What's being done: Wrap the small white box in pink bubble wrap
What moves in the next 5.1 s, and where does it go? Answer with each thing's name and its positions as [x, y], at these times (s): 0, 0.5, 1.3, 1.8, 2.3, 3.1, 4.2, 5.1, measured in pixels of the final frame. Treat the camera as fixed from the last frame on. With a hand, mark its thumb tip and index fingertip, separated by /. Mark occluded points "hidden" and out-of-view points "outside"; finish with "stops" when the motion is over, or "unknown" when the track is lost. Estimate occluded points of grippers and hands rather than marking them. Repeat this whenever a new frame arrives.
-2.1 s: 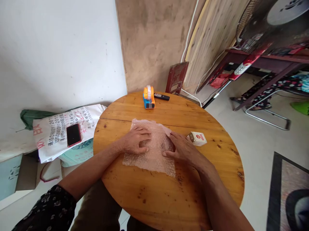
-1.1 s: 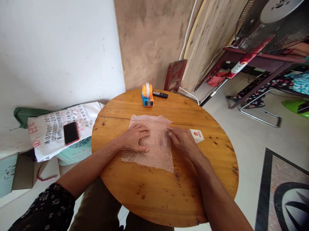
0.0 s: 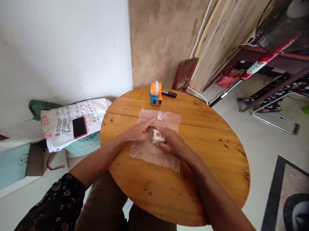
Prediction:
pink bubble wrap sheet: [156, 139] [156, 139] [156, 139] [156, 139] [160, 139] [164, 131] [163, 130] [161, 132]
right hand: [160, 142]/[153, 127] [161, 143]/[157, 127] [173, 123]/[173, 112] [174, 124]/[172, 112] [169, 134]/[164, 121] [166, 135]/[159, 129] [165, 137]/[166, 135] [163, 137]/[158, 134]

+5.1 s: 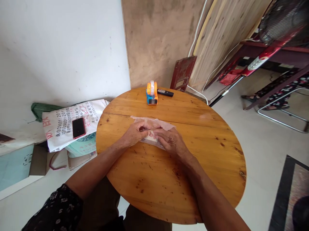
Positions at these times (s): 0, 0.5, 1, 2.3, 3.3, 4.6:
pink bubble wrap sheet: [154, 130] [151, 130] [153, 126] [158, 123] [160, 128] [162, 129]
left hand: [151, 133]/[150, 132] [144, 132]/[143, 131] [136, 136]/[135, 128] [145, 131]/[142, 130] [151, 137]/[154, 135] [150, 136]/[152, 136]
right hand: [156, 136]/[152, 133] [153, 140]/[150, 135] [153, 139]/[147, 135] [152, 140]/[145, 135] [163, 136]/[162, 125] [168, 128]/[173, 131]

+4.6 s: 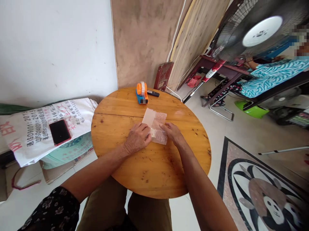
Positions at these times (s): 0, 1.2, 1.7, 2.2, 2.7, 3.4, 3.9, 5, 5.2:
pink bubble wrap sheet: [155, 126] [153, 124] [149, 122] [149, 122] [150, 123] [152, 122] [152, 123] stops
left hand: [148, 133]/[150, 133] [149, 133]/[150, 133] [147, 134]/[151, 128] [149, 133]/[150, 126] [149, 134]/[152, 129] stops
right hand: [160, 125]/[164, 127] [154, 128]/[157, 122] [155, 129]/[155, 121] [155, 133]/[151, 120] [154, 118]/[156, 115] [156, 110]/[157, 103] [157, 111]/[159, 105] [152, 120]/[152, 124] [152, 120]/[149, 120]

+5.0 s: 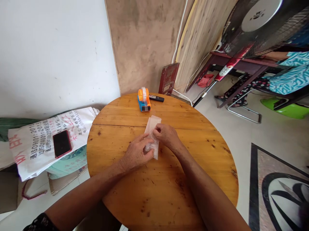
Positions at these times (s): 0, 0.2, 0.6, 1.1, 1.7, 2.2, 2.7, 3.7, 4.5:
pink bubble wrap sheet: [153, 137] [153, 137] [153, 137] [153, 140] [152, 136] [152, 135] [151, 134] [150, 148] [151, 144]
left hand: [150, 149]/[154, 142] [151, 150]/[154, 142] [151, 150]/[154, 141] [151, 149]/[155, 142] [150, 148]/[155, 144] [150, 148]/[155, 142] [149, 147]/[149, 139] [149, 148]/[146, 144] [147, 148]/[147, 142]
right hand: [154, 130]/[155, 134] [154, 130]/[151, 130] [155, 132]/[149, 131] [153, 132]/[147, 132] [161, 128]/[162, 129] [151, 127]/[152, 125] [150, 131]/[151, 129] [155, 153]/[147, 148] [153, 144]/[151, 145]

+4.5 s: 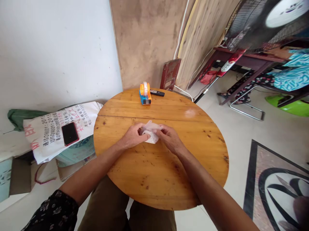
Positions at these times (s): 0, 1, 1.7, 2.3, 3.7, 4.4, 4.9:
pink bubble wrap sheet: [151, 132] [150, 132] [150, 135] [150, 135] [152, 140] [148, 138] [149, 138]
small white box with red logo: [151, 135] [150, 137] [150, 139] [150, 139] [152, 142] [149, 138] [149, 137]
left hand: [148, 136]/[148, 131] [152, 137]/[155, 128] [151, 140]/[156, 129] [151, 136]/[155, 129] [154, 137]/[154, 136] [150, 133]/[151, 132] [148, 134]/[150, 132]
right hand: [153, 131]/[152, 133] [153, 135]/[154, 122] [151, 138]/[149, 133] [156, 134]/[154, 129] [154, 130]/[154, 132] [152, 132]/[150, 133] [152, 131]/[151, 132]

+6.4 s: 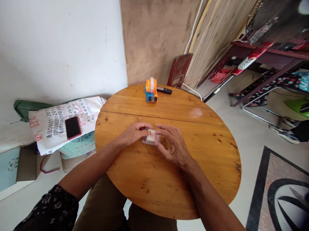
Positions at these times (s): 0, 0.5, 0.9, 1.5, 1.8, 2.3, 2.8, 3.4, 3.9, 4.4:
left hand: [151, 133]/[153, 130] [152, 133]/[154, 131] [151, 133]/[153, 131] [152, 133]/[153, 131] [151, 133]/[153, 131] [151, 133]/[153, 130] [152, 133]/[153, 130] [145, 127]/[147, 122] [149, 130]/[150, 125] [147, 129]/[150, 124]
right hand: [157, 141]/[155, 134] [157, 137]/[153, 137] [157, 137]/[153, 138] [158, 137]/[153, 138] [157, 139]/[152, 141] [159, 140]/[157, 138] [155, 141]/[154, 124] [157, 143]/[159, 123] [154, 143]/[153, 125] [152, 145]/[152, 131]

